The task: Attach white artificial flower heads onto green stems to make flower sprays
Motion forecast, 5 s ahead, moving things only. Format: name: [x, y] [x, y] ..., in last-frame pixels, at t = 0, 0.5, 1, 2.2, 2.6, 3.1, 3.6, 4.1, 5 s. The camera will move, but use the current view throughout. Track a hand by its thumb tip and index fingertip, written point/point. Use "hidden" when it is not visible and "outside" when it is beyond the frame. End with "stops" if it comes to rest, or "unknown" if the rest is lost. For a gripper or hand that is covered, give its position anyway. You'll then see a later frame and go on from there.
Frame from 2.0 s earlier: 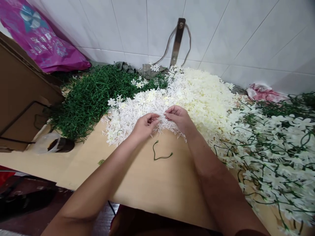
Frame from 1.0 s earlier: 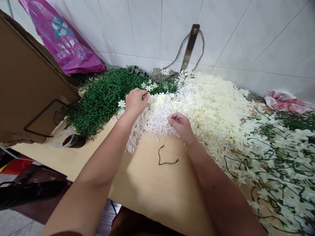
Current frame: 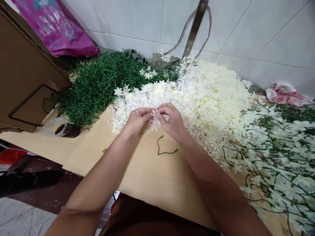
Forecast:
green forked stem: [159, 153] [159, 153] [159, 153] [156, 142] [156, 141] [156, 142] [155, 142] [152, 143] [155, 139]
white flower head: [154, 113] [156, 114] [179, 125] [171, 126] [170, 126] [169, 127] [167, 129] [166, 130] [168, 128]
left hand: [160, 115]/[155, 112] [158, 115]/[152, 112] [163, 132]/[159, 131] [167, 127]/[164, 128] [168, 126]/[164, 129] [166, 126]/[163, 129] [166, 128]/[163, 130] [165, 129]/[162, 131] [171, 126]/[163, 133]
right hand: [157, 114]/[156, 116] [154, 115]/[158, 116] [175, 124]/[179, 124] [173, 127]/[173, 126] [172, 126]/[174, 125] [169, 128]/[172, 129] [167, 130]/[170, 130] stops

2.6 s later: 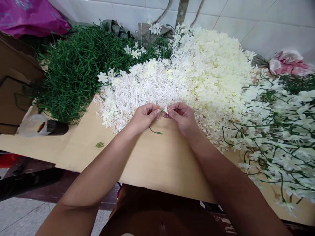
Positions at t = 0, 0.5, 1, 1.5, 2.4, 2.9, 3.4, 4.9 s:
green forked stem: [151, 129] [151, 130] [150, 130] [147, 131] [150, 127] [150, 129] [149, 132] [143, 133]
white flower head: [165, 111] [164, 112] [162, 115] [161, 116] [164, 113] [164, 113] [164, 114] [160, 116]
left hand: [163, 111]/[158, 115] [162, 112]/[158, 115] [161, 114]/[158, 117] [160, 115]/[157, 118] [166, 112]/[159, 120] [162, 115]/[161, 120] [160, 114]/[161, 122] [161, 116]/[158, 123]
right hand: [167, 110]/[169, 110] [165, 113]/[168, 114] [162, 116]/[166, 116] [158, 117]/[164, 116] [160, 115]/[165, 114] [161, 115]/[166, 115] [162, 113]/[165, 115] [158, 117]/[164, 118]

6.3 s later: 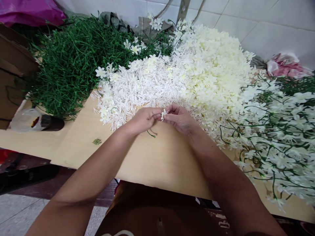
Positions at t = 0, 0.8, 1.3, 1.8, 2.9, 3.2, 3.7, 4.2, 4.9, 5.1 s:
green forked stem: [148, 130] [154, 120] [157, 129] [156, 134] [152, 134] stops
white flower head: [163, 114] [172, 110] [174, 130] [174, 141] [173, 135] stops
white flower head: hidden hidden hidden hidden hidden [167, 95] [164, 102] [165, 102] stops
thin white stamen piece: hidden hidden hidden hidden [196, 90] [187, 93] [178, 97] [177, 99] [172, 103] hidden
left hand: [157, 118]/[154, 122] [164, 121]/[165, 110] [160, 128]/[159, 133] [159, 130]/[158, 135] [178, 88]/[177, 88] [167, 94]/[164, 93] [162, 103]/[164, 100] [165, 105]/[165, 103] [163, 104]/[167, 101] [165, 105]/[169, 102]
right hand: [161, 117]/[167, 113] [168, 113]/[176, 110] [178, 122]/[180, 122] [157, 98]/[154, 98] [190, 91]/[194, 92] [182, 93]/[186, 95] [172, 100]/[174, 99] [171, 101]/[172, 96] [170, 104]/[169, 106] [169, 105]/[169, 106]

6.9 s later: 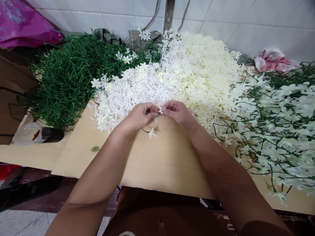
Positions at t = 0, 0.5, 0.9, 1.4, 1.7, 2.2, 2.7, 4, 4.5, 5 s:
green forked stem: [143, 128] [142, 126] [142, 125] [141, 128] [142, 126] [146, 127] [150, 123] hidden hidden hidden
white flower head: [152, 133] [150, 131] [152, 129] [149, 134] [151, 130] [156, 131] [161, 128] hidden hidden hidden
left hand: [157, 115]/[157, 115] [160, 112]/[156, 113] [159, 109]/[155, 111] [156, 114]/[155, 115] [158, 110]/[156, 110] [160, 109]/[157, 116] [161, 111]/[157, 117] [162, 109]/[163, 117] [161, 109]/[162, 115] [161, 107]/[162, 114]

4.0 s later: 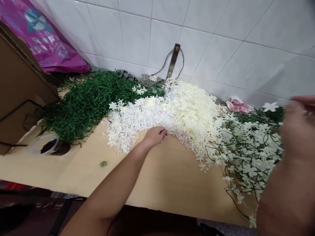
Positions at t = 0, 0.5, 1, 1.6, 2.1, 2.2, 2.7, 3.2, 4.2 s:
green forked stem: hidden hidden [146, 87] [164, 117] [164, 144] [164, 156] [161, 173] [161, 179] [163, 189]
left hand: [166, 131]/[166, 137] [165, 130]/[166, 136] [165, 129]/[165, 135] [159, 116]/[162, 117] [170, 142]/[169, 138] [169, 149]/[167, 150] [159, 166]/[158, 162] [163, 163]/[166, 162] [163, 169]/[168, 172]

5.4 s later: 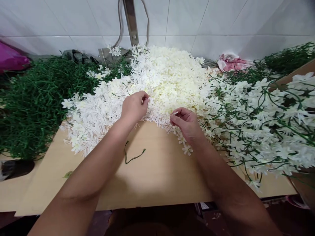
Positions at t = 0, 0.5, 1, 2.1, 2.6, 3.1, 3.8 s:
green forked stem: [127, 163] [127, 163] [127, 163] [127, 163] [122, 159] [115, 152] [112, 155]
white flower head: [149, 100] [135, 119] [132, 121] [133, 126] [131, 131] [129, 134] [126, 137]
left hand: [147, 101]/[148, 101] [134, 119]/[135, 119] [131, 122]/[133, 120] [131, 127]/[131, 129] [129, 141]/[127, 143] [127, 136]/[127, 135] [128, 137]/[125, 141]
right hand: [168, 116]/[172, 116] [138, 121]/[139, 123] [134, 123]/[134, 126] [130, 126]/[137, 126] [129, 133]/[135, 131] [127, 134]/[134, 134] [123, 139]/[132, 138]

